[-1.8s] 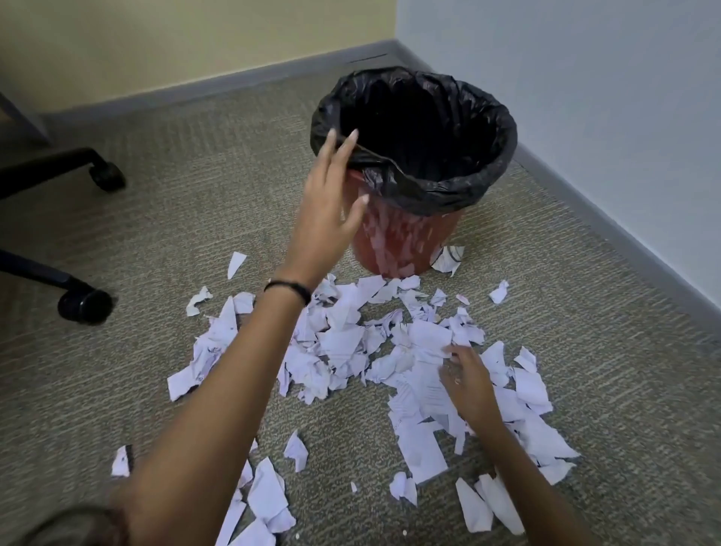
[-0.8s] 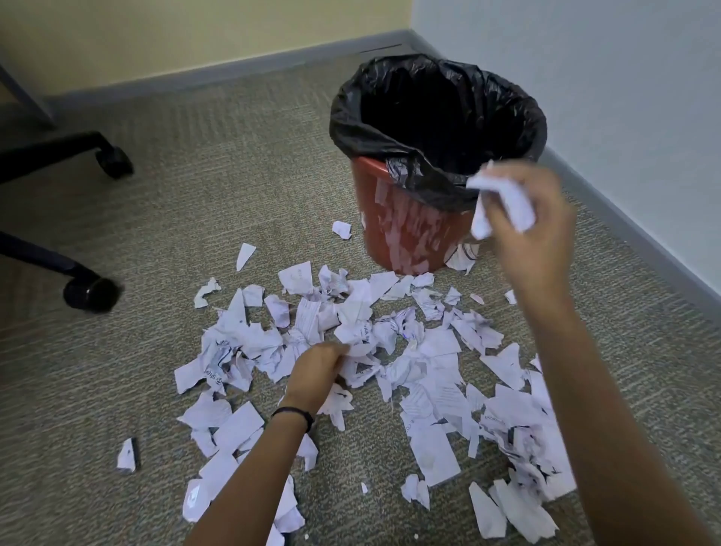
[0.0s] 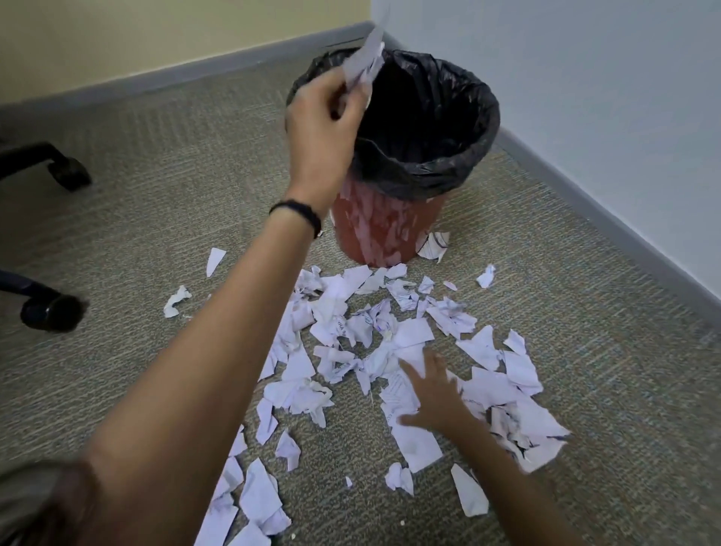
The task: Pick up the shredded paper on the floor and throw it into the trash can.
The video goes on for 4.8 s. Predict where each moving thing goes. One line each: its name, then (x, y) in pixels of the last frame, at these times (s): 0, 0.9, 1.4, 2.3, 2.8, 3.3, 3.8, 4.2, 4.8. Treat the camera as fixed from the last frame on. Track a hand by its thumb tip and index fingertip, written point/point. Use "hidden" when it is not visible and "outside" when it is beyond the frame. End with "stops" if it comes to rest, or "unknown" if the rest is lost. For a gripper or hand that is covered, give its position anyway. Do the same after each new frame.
bunch of crumpled paper bits: (383, 320) (383, 320) (350, 349) (362, 115) hidden hidden hidden hidden hidden
bunch of crumpled paper scraps: hidden hidden hidden (372, 385) (367, 376) (363, 366) (452, 125) hidden hidden
left hand: (370, 81)/(378, 82) (264, 413)/(231, 361) (256, 417)/(240, 360) (258, 417)/(240, 359) (257, 419)/(241, 358) (253, 418)/(241, 356) (254, 416)/(241, 355) (257, 417)/(240, 356) (263, 355)/(250, 328)
right hand: (384, 423)/(402, 357) (363, 362)/(350, 306) (369, 351)/(368, 354) (374, 139)/(374, 92) (339, 394)/(319, 356) (373, 376)/(342, 352) (427, 149)/(453, 98) (433, 226)/(420, 199) (424, 387)/(426, 367)

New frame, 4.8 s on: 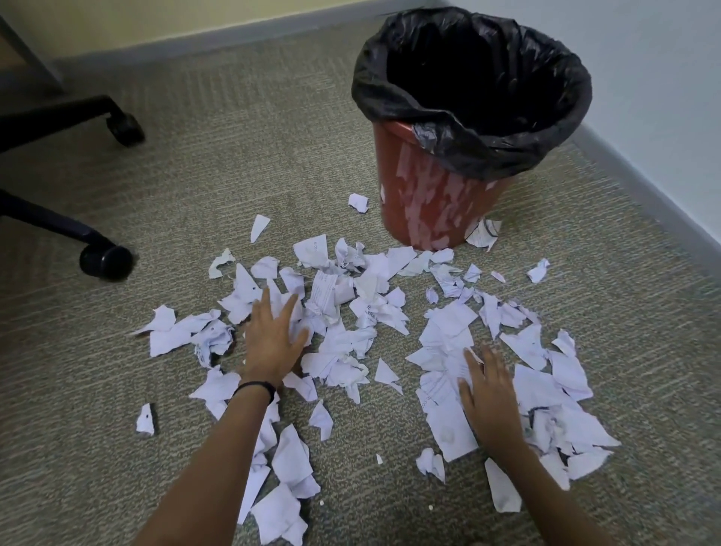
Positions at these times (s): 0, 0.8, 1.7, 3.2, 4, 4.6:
bunch of pointed paper scraps: (277, 299) (289, 287) hidden hidden hidden hidden
bunch of large flat paper pieces: (448, 323) (448, 323) (448, 323) (450, 262) hidden hidden
left hand: (304, 325)/(292, 297) (295, 301)/(291, 288) (428, 142)/(420, 73) (312, 385)/(299, 325) stops
right hand: (463, 377)/(466, 358) (472, 389)/(470, 363) (503, 363)/(488, 348) (465, 255)/(466, 250) (528, 154)/(514, 144) (475, 362)/(492, 333)

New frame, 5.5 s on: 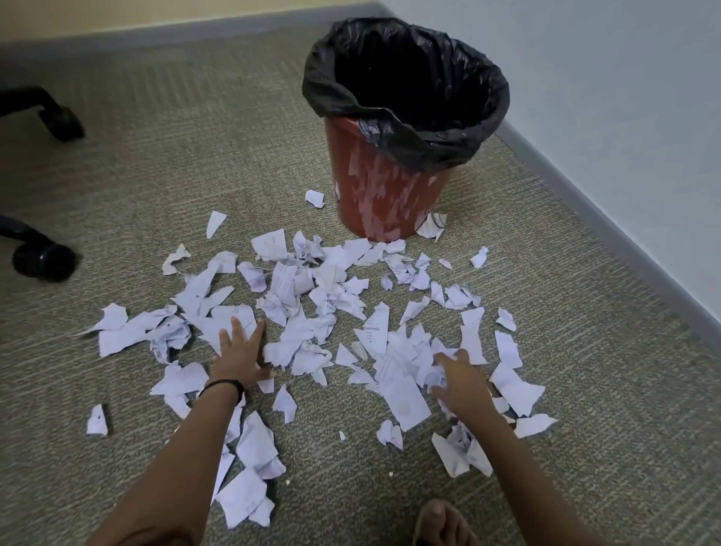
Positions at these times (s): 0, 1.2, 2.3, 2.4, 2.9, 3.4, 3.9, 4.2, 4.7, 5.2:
tiny paper bits: (342, 436) (342, 436) (342, 436) (342, 436) (342, 434) (342, 433) (373, 295) (405, 153) hidden hidden
bunch of printed paper pieces: hidden (396, 363) (396, 363) (396, 363) (396, 363) (396, 363) (396, 363) (396, 363) (396, 363) (378, 359)
left hand: (270, 369)/(257, 318) (256, 374)/(253, 319) (248, 365)/(251, 321) (249, 365)/(252, 321) (250, 367)/(252, 322) (248, 367)/(252, 322) (249, 368)/(253, 323) (255, 345)/(259, 322) (286, 365)/(289, 343) (252, 383)/(240, 323)
right hand: (431, 385)/(436, 360) (439, 128)/(438, 83) outside outside (335, 463)/(326, 471) (342, 431)/(338, 423) (363, 440)/(348, 437) (407, 146)/(401, 146) (381, 280)/(372, 259) (394, 369)/(381, 361)

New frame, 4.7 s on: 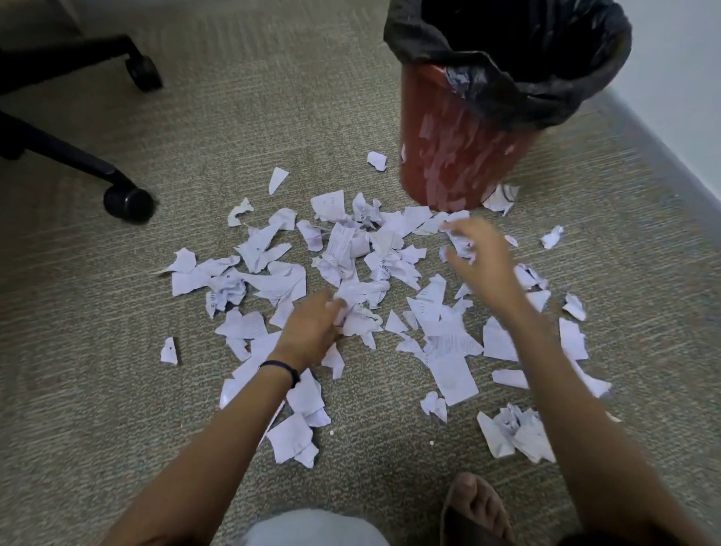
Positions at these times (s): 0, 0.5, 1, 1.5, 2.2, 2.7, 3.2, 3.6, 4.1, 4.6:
bunch of printed paper pieces: (446, 338) (428, 331) (432, 323) (394, 319) (408, 264) (527, 32) hidden hidden hidden hidden
rectangular white paper piece: hidden hidden hidden hidden hidden hidden hidden hidden (364, 274) (471, 86)
left hand: (338, 325)/(341, 304) (302, 338)/(295, 280) (304, 336)/(292, 280) (305, 337)/(292, 282) (305, 336)/(291, 281) (302, 336)/(295, 281) (292, 334)/(294, 279) stops
right hand: (445, 249)/(439, 226) (444, 343)/(431, 333) (445, 309)/(444, 300) (408, 330)/(394, 301) (439, 262)/(426, 261) (568, 58)/(569, 13) (390, 233)/(365, 206) (384, 276)/(342, 252) (372, 278)/(369, 280) (494, 113)/(493, 92)

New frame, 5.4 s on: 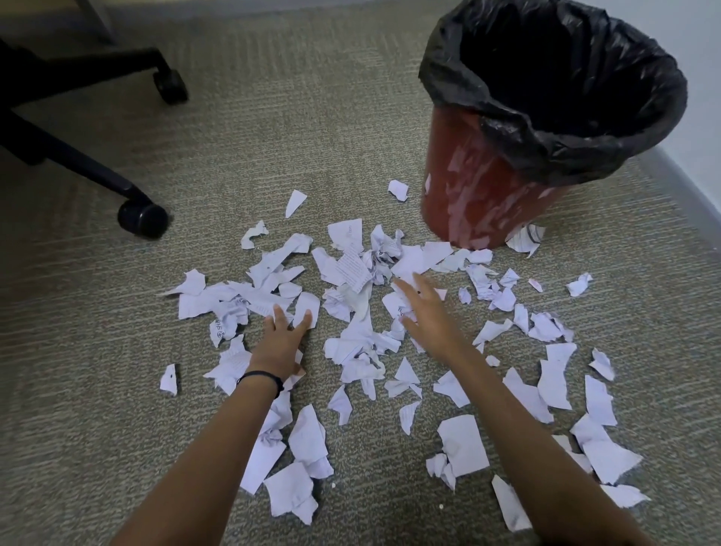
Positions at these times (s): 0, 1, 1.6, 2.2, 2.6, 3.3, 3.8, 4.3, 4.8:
bunch of glossy paper scraps: (400, 304) (400, 311) (531, 140) hidden hidden hidden hidden hidden hidden
bunch of small paper scraps: hidden hidden (429, 349) (429, 349) (421, 351) (587, 132) hidden hidden hidden
bunch of white paper scraps: hidden hidden hidden (352, 351) (352, 351) (352, 351) (352, 351) (366, 356) (374, 363)
left hand: (293, 363)/(308, 306) (286, 358)/(308, 306) (286, 352)/(307, 302) (291, 357)/(307, 303) (295, 360)/(307, 302) (280, 344)/(290, 328) (332, 369)/(311, 321) (354, 368)/(389, 342) (361, 371)/(380, 356)
right hand: (404, 314)/(397, 277) (419, 320)/(404, 314) (532, 149)/(534, 101) (432, 283)/(423, 257) (419, 362)/(411, 332) (588, 108)/(584, 101) (538, 297)/(537, 272) (502, 398)/(509, 383) (507, 401)/(509, 382)

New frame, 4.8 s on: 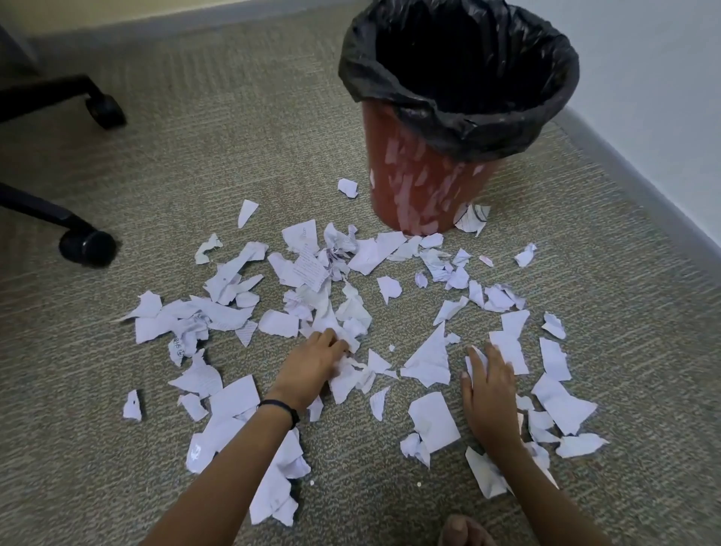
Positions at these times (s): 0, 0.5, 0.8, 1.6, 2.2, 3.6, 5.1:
bunch of white paper scraps: (341, 358) (347, 319) (383, 165) hidden hidden hidden hidden
bunch of flat paper scraps: (509, 350) (509, 350) (509, 350) (506, 350) (519, 339) hidden hidden
bunch with triangular paper piece: (429, 359) (429, 359) (429, 359) (429, 359) (429, 359) (429, 359) (503, 146)
left hand: (327, 367)/(345, 349) (338, 302)/(344, 291) (397, 144)/(400, 132) (461, 54)/outside (292, 369)/(271, 313) (290, 375)/(279, 314) (290, 373)/(277, 314)
right hand: (469, 373)/(472, 355) (471, 366)/(469, 354) (477, 367)/(473, 350) (479, 353)/(469, 335) (494, 351)/(519, 321) (496, 143)/(505, 83) (503, 136)/(486, 128)

